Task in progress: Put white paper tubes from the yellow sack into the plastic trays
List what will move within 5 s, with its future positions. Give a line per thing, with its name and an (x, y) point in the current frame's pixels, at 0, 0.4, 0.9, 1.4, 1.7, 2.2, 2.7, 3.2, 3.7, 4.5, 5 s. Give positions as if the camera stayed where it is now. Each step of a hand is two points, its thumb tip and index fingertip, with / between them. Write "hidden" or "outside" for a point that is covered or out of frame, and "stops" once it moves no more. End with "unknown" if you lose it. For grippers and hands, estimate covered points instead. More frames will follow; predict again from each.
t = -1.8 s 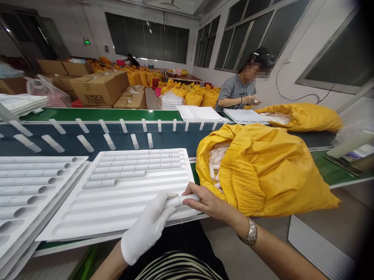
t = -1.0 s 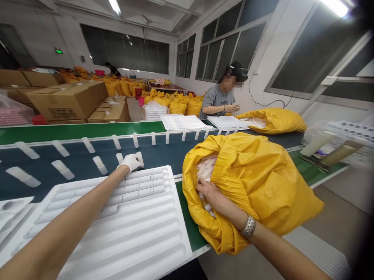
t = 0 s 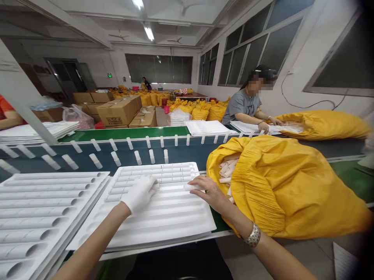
white paper tube: (193, 187) (191, 200) (201, 212) (196, 213) (182, 176) (174, 153) (165, 155) stops
white paper tube: hidden hidden hidden hidden hidden (225, 176) (211, 179) (181, 196) (179, 201) (203, 207) (176, 148)
short white tube cap: (154, 187) (174, 202) (182, 218) (180, 219) hidden hidden hidden hidden hidden hidden hidden
short white tube cap: hidden hidden hidden hidden hidden hidden hidden (125, 198) (166, 207) (190, 213) hidden
left hand: (159, 187)/(157, 191) (178, 202)/(180, 205) (192, 218)/(189, 226) (189, 217)/(193, 220) (192, 206)/(189, 210) (179, 154)/(178, 154) (148, 171)/(149, 168) (129, 197)/(126, 201) (171, 206)/(177, 205) (190, 214)/(195, 215) (178, 153)/(176, 155)
right hand: (190, 191)/(188, 187) (188, 206)/(190, 200) (197, 221)/(199, 213) (199, 220)/(198, 214) (203, 207)/(199, 193) (224, 180)/(221, 182) (212, 187)/(209, 182) (186, 198)/(182, 191) (185, 207)/(180, 199) (196, 218)/(194, 213) (216, 175)/(219, 176)

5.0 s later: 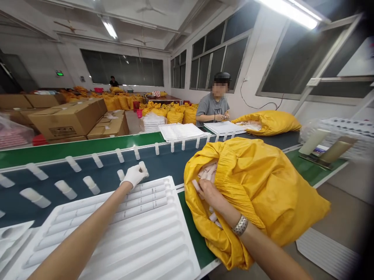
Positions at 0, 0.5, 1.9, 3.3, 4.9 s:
white paper tube: (142, 166) (105, 175) stops
white paper tube: (197, 187) (190, 197) (177, 254) (106, 181) (106, 181)
white paper tube: hidden hidden hidden (198, 197) (171, 203)
right hand: (196, 188)/(199, 189) (193, 200)/(190, 196) (173, 278)/(170, 264) (200, 197)/(194, 195) (171, 208)/(169, 200)

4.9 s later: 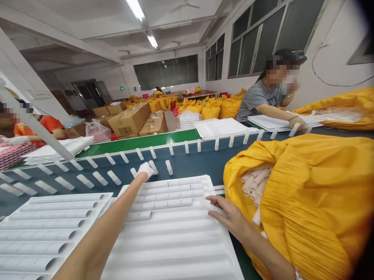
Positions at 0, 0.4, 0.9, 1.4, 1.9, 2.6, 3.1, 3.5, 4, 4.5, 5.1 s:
white paper tube: (209, 205) (213, 215) outside hidden outside hidden hidden (176, 166) (164, 179) stops
white paper tube: hidden hidden hidden hidden hidden hidden hidden hidden (225, 216) (223, 231) (217, 274)
short white tube cap: hidden (186, 204) (194, 235) outside hidden hidden hidden hidden hidden hidden hidden
short white tube cap: hidden hidden hidden hidden hidden hidden hidden hidden (171, 205) (180, 206) (196, 279)
left hand: (159, 164)/(155, 162) (187, 209)/(188, 210) (200, 238)/(203, 238) outside outside unknown
right hand: (210, 211)/(207, 202) (213, 208)/(212, 203) (218, 241)/(220, 229) outside/(213, 273) outside unknown

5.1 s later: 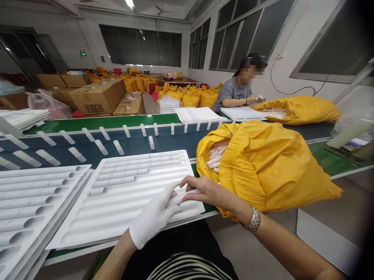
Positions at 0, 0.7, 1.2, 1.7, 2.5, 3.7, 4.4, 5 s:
white paper tube: (188, 195) (186, 203) (159, 139) (132, 145) stops
white paper tube: hidden hidden hidden (212, 166) (184, 172) (190, 200) (189, 207) (156, 136)
short white tube cap: hidden hidden hidden hidden (144, 172) (172, 206) (177, 212) hidden
left hand: (181, 204)/(183, 184) (183, 209)/(187, 197) (167, 141)/(166, 142) (157, 143)/(154, 140) (146, 176)/(146, 176) (174, 211)/(178, 200) (182, 215)/(190, 206) (168, 140)/(165, 142)
right hand: (184, 204)/(180, 189) (182, 211)/(181, 202) (216, 167)/(210, 161) (214, 165)/(211, 166) (182, 175)/(183, 170) (183, 206)/(189, 202) (183, 218)/(187, 210) (218, 162)/(215, 165)

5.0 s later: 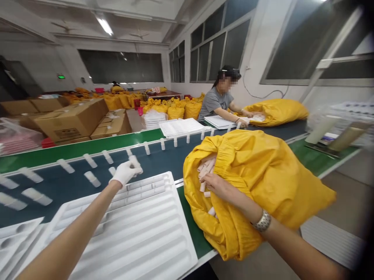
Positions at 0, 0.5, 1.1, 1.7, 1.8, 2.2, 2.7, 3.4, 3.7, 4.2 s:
white paper tube: (134, 162) (126, 172) stops
white paper tube: hidden (208, 184) (167, 222) (143, 243) (144, 244) (145, 256) (152, 275) outside (175, 253) (158, 187)
short white tube cap: hidden hidden (93, 231) (125, 269) (124, 271) (128, 276) outside outside (162, 258) hidden
right hand: (206, 184)/(203, 188) (210, 197)/(209, 200) (170, 223)/(162, 216) (151, 235)/(157, 216) (153, 235)/(162, 213) (155, 246)/(163, 228) (165, 271)/(162, 259) outside (177, 269)/(173, 258) (184, 195)/(177, 185)

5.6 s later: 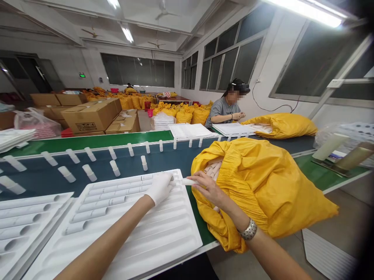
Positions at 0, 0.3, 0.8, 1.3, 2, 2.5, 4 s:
white paper tube: (190, 181) (189, 191) (184, 227) (176, 247) (179, 255) (175, 250) (148, 164)
short white tube cap: (172, 184) (174, 195) (161, 239) (155, 263) (156, 273) (163, 260) hidden
left hand: (176, 183)/(174, 186) (181, 192)/(182, 197) (166, 239)/(171, 231) (156, 271)/(163, 250) outside/(168, 260) (161, 269)/(171, 245) (121, 202)/(124, 199)
right hand: (193, 185)/(187, 180) (193, 195)/(189, 191) (183, 242)/(180, 227) (170, 254)/(177, 249) (178, 265)/(178, 251) (164, 257)/(176, 253) (201, 202)/(199, 197)

